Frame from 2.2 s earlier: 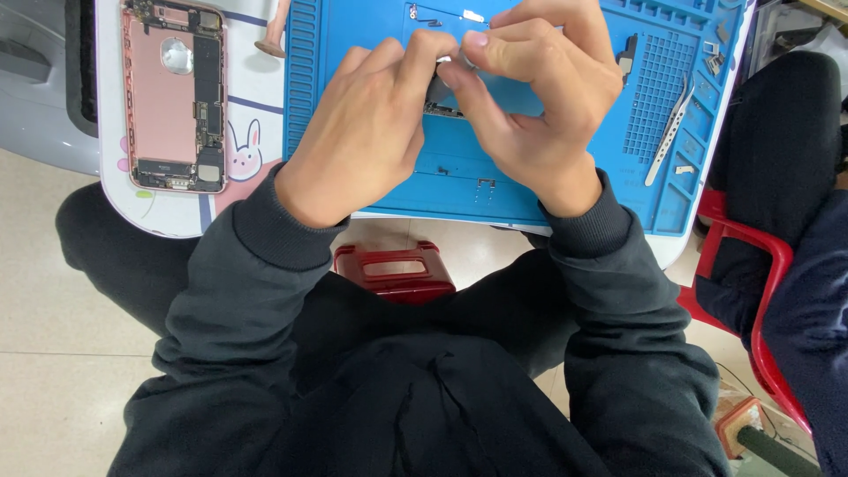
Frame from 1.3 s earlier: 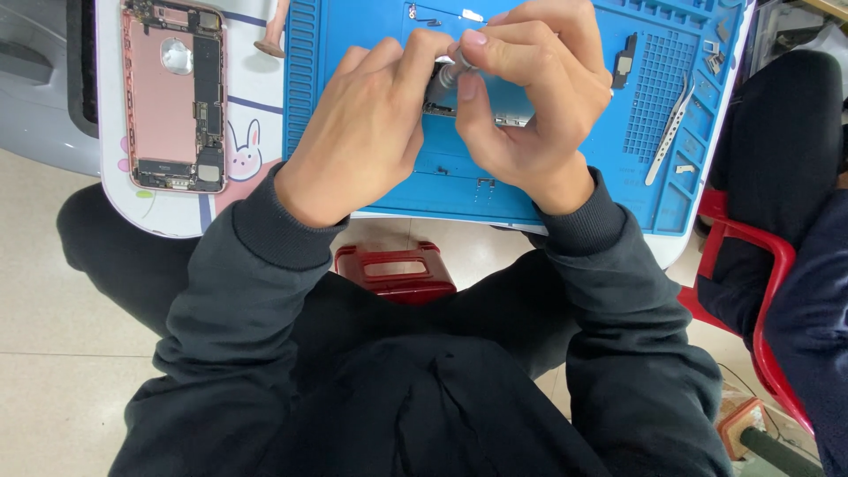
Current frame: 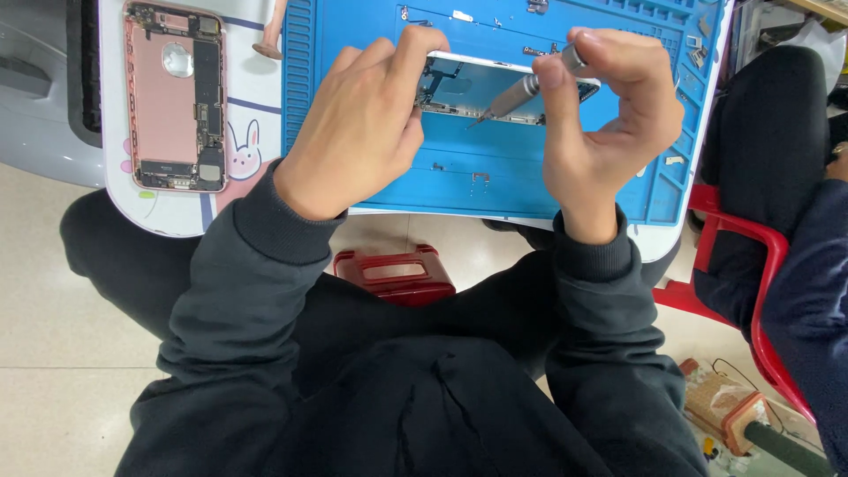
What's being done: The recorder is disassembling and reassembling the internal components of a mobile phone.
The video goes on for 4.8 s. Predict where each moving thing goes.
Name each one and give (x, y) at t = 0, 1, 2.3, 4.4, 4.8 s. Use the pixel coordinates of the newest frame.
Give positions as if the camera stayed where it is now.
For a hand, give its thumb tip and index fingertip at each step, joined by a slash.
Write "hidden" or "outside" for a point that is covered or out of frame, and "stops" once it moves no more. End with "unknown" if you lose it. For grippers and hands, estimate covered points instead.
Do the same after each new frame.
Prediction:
silver phone housing: (501, 87) (504, 96) (510, 97) (524, 94) (523, 94)
silver precision screwdriver: (527, 87) (523, 110) (555, 113) hidden hidden
left hand: (400, 105)/(438, 46) (438, 102)/(455, 64) (444, 114)/(468, 61) (448, 104)/(475, 56) (446, 105)/(474, 57)
right hand: (544, 58)/(582, 44) (535, 91)/(566, 81) (579, 85)/(609, 85) unknown

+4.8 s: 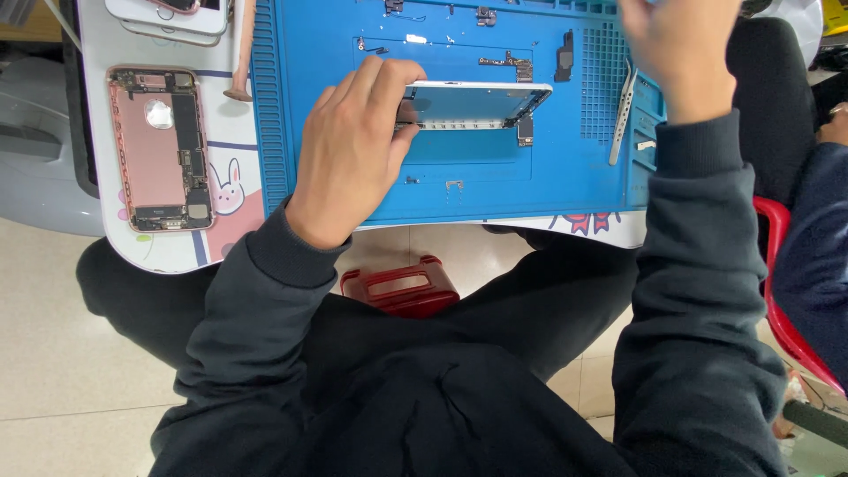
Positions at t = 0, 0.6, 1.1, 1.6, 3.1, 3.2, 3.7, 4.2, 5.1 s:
curved metal tweezers: (623, 113) (623, 113) (629, 141) (567, 178) (533, 153) (609, 143) (657, 98) (651, 98) (434, 148)
left hand: (403, 122)/(416, 77) (406, 123)/(420, 80) (406, 122)/(421, 80) (405, 122)/(419, 81) (403, 127)/(416, 89) (402, 129)/(416, 89) (407, 131)/(417, 90) (404, 129)/(415, 90) (376, 141)/(402, 88)
right hand: outside (631, 102)/(641, 89) (625, 136)/(619, 125) (534, 152)/(532, 126) (501, 146)/(507, 138) (581, 123)/(591, 119) (629, 82)/(626, 80) (626, 82)/(625, 79) (427, 141)/(434, 126)

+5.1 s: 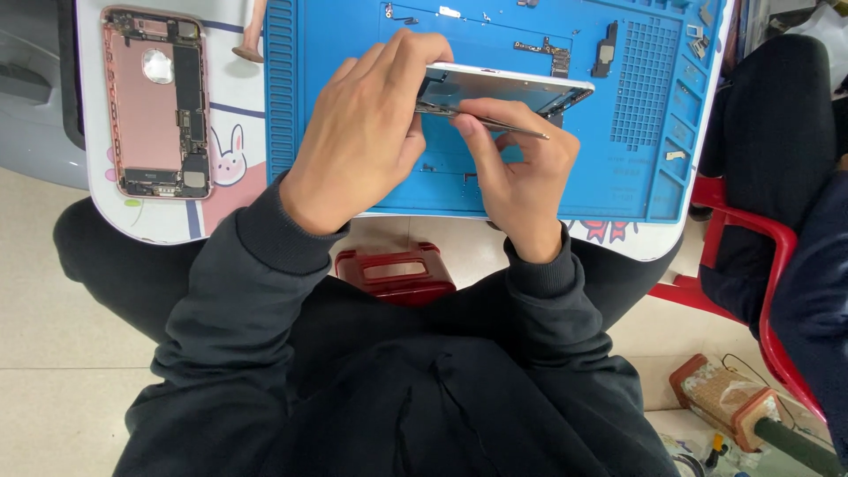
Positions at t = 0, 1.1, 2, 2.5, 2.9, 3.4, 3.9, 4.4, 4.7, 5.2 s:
silver phone housing: (501, 91) (480, 95) (484, 82) (512, 90) (512, 92) (508, 93) stops
curved metal tweezers: (490, 123) hidden outside (513, 126) (509, 123) (501, 122) (498, 133) (503, 124) (501, 122) (497, 136)
left hand: (397, 115)/(435, 57) (395, 101)/(439, 60) (396, 101)/(437, 49) (405, 116)/(450, 62) stops
right hand: (454, 120)/(465, 104) outside outside (485, 120)/(488, 118) (478, 113)/(483, 118) (474, 113)/(476, 120) (471, 126)/(476, 125) (475, 110)/(484, 116) (473, 113)/(476, 117) (467, 126)/(470, 125)

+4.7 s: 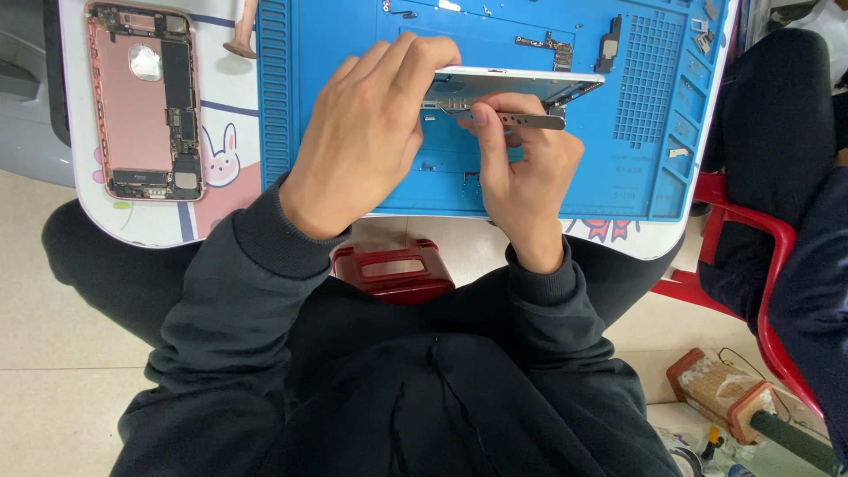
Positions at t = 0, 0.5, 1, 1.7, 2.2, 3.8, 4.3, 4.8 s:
silver phone housing: (509, 85) (506, 86) (503, 86) (503, 85) (504, 84) (493, 78) (492, 79) (518, 90)
left hand: (401, 112)/(444, 58) (403, 111)/(443, 58) (399, 108)/(443, 58) (401, 113)/(442, 58) (401, 116)/(443, 60) (405, 87)/(442, 48) (416, 89)/(448, 47) (430, 103)/(461, 58)
right hand: (473, 108)/(476, 113) (466, 122)/(469, 121) (469, 123)/(474, 122) (463, 122)/(464, 117) (463, 119)/(463, 114) outside unknown

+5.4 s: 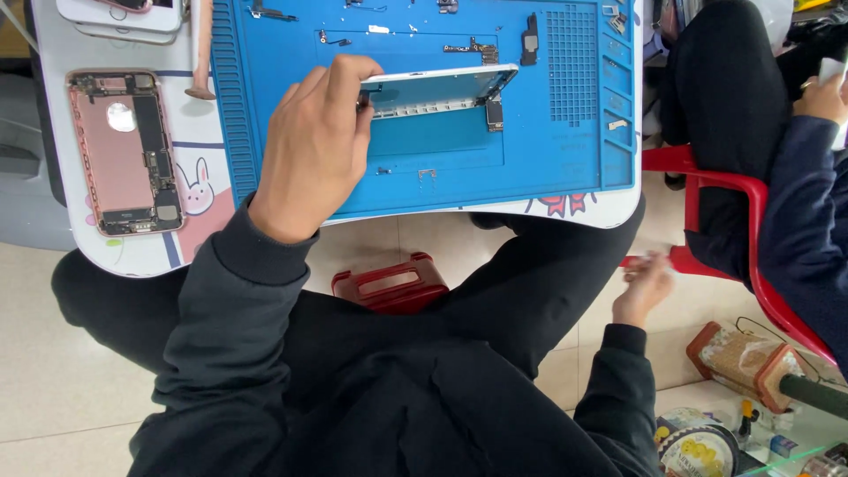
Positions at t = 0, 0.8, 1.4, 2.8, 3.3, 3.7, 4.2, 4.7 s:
silver phone housing: (435, 91) (439, 91) (432, 94) (444, 67) (418, 81) (432, 98) (428, 88) (421, 86)
curved metal tweezers: (649, 268) (754, 153) (595, 77) (564, 62) stops
left hand: (358, 106)/(369, 73) (364, 107)/(374, 71) (361, 113)/(369, 72) (405, 124)/(390, 43) (383, 93)/(397, 60) (393, 102)/(415, 84) (380, 84)/(410, 43) (375, 79)/(405, 48)
right hand: (654, 258)/(642, 257) (735, 166)/(735, 145) (582, 101)/(586, 65) (469, 98)/(469, 98) (533, 73)/(535, 54) unknown

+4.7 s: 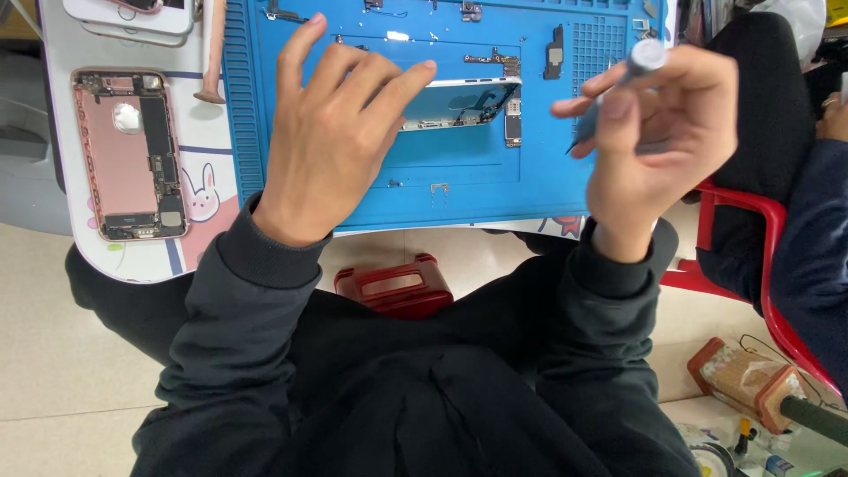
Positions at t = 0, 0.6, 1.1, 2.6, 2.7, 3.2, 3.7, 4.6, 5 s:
silver precision screwdriver: (610, 101) (484, 135) (481, 110) (475, 103) (474, 104) (468, 108) stops
left hand: (393, 93)/(425, 64) (390, 101)/(426, 63) (386, 100)/(420, 62) (382, 103)/(418, 67) (382, 101)/(418, 68) (384, 98)/(419, 71) (384, 111)/(419, 69) (385, 101)/(419, 74) (385, 102)/(417, 71)
right hand: (618, 80)/(653, 58) (487, 122)/(501, 95) (491, 92)/(505, 70) (480, 86)/(494, 63) (477, 88)/(491, 65) (466, 94)/(484, 71) (467, 92)/(469, 64) (467, 93)/(469, 68) (470, 93)/(474, 73)

